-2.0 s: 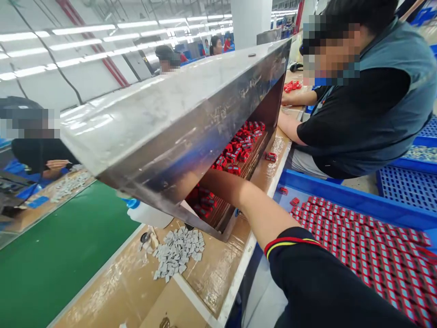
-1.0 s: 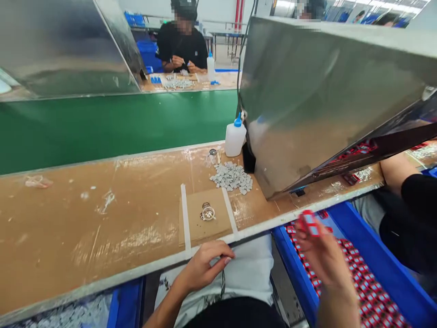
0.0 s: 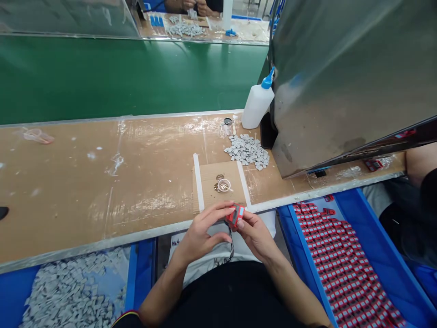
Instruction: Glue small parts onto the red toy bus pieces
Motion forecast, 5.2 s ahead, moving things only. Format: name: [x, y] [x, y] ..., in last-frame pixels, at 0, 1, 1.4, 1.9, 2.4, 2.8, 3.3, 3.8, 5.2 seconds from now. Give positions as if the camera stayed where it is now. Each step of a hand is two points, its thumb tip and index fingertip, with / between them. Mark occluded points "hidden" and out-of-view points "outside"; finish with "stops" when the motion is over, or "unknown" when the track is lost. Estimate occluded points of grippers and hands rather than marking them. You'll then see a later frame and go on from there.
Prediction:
red toy bus piece: [236, 217] [224, 210] [223, 207] stops
thin wooden glue stick: [227, 187] [226, 184] [230, 183] [232, 182] [231, 197] [229, 200] [229, 199] [228, 200] [228, 185]
left hand: [235, 238]/[237, 209] [223, 214]/[227, 201] [222, 213]/[225, 203] stops
right hand: [235, 222]/[226, 215] [231, 188]/[224, 186] [236, 181]/[232, 182] [238, 175]/[236, 179] [239, 193]/[235, 196] [235, 197]/[230, 198] [235, 198]/[230, 200] [232, 198]/[228, 201] [257, 166]/[251, 168]

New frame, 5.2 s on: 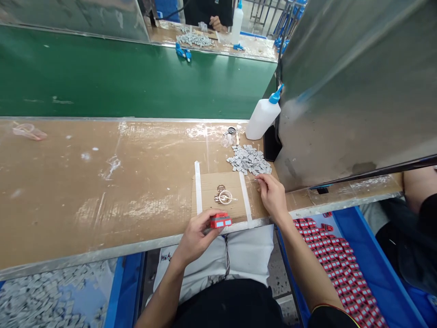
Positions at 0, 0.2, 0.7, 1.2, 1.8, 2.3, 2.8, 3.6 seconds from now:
red toy bus piece: [221, 220] [222, 222] [222, 226] [222, 227] [223, 229] [224, 234] [225, 237] [233, 234]
small gray plastic part: [257, 179] [257, 192] [226, 218] [224, 221] [226, 224] [227, 230] [229, 238] [236, 234]
left hand: [220, 226]/[225, 216] [221, 227]/[227, 213] [221, 228]/[226, 212] [220, 228]/[226, 218] [219, 228]/[227, 221] [222, 231]/[230, 224] [221, 236]/[226, 232] [226, 240]/[227, 243]
right hand: [260, 179]/[253, 180] [257, 193]/[255, 194] [228, 215]/[223, 217] [227, 219]/[227, 229] [231, 225]/[223, 226] [225, 232]/[234, 235] [228, 241]/[224, 226] [228, 245]/[229, 230]

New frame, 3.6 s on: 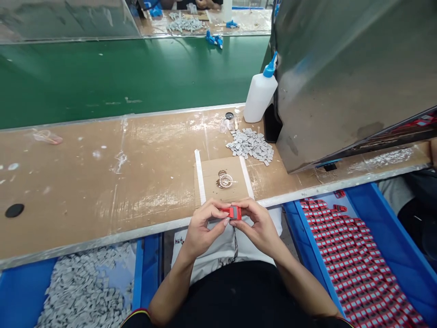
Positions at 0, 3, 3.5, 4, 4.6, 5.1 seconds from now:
red toy bus piece: hidden hidden hidden outside [229, 229] [224, 204]

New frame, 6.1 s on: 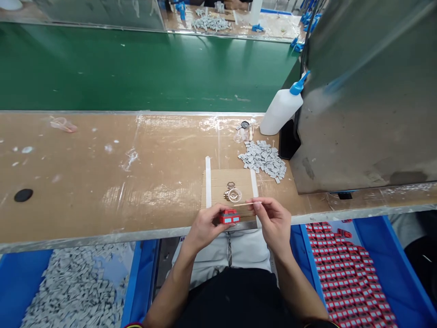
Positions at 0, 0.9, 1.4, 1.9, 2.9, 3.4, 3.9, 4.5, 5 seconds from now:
thin wooden glue stick: [244, 203] [238, 213] [237, 213] [237, 214] [243, 196] [238, 196] stops
small gray plastic part: hidden hidden hidden hidden hidden hidden hidden [262, 186] [230, 218]
left hand: [235, 222]/[231, 214] [233, 223]/[232, 216] [232, 223]/[233, 216] [232, 223]/[232, 216] [233, 222]/[232, 215] [231, 222]/[232, 208] [230, 224]/[231, 211] [229, 227]/[234, 209] [232, 231]/[231, 219]
right hand: [254, 201]/[249, 201] [245, 213]/[239, 213] [243, 215]/[238, 215] [245, 215]/[240, 217] [252, 199]/[247, 200] [257, 175]/[251, 172] [263, 174]/[256, 176] [262, 186]/[260, 189] [232, 216]/[230, 221]

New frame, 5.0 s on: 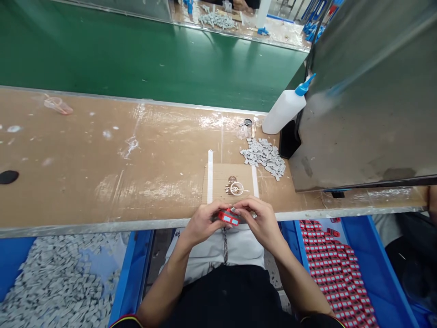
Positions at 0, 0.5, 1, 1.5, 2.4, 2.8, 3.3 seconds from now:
left hand: [233, 223]/[232, 211] [233, 222]/[234, 213] [230, 222]/[232, 212] [230, 219]/[232, 216] [227, 219]/[229, 216] [226, 218]/[223, 221] [229, 221]/[231, 205]
right hand: [235, 207]/[233, 212] [236, 210]/[235, 216] [236, 212]/[234, 222] [235, 217]/[234, 220] [230, 220]/[231, 206] [229, 220]/[227, 210] [231, 221]/[232, 208]

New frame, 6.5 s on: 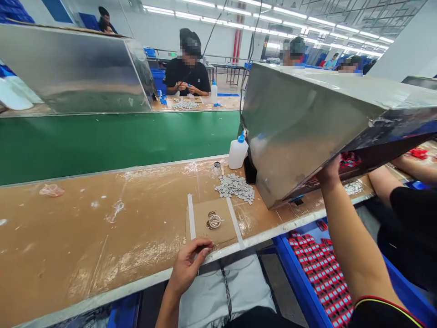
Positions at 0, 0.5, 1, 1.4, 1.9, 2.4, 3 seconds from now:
red toy bus piece: hidden [253, 252] [237, 252] [221, 247] [215, 244] stops
left hand: [207, 249]/[212, 246] [235, 274]/[237, 250] [238, 269]/[234, 248] [223, 253]/[222, 240] [216, 249]/[217, 237] stops

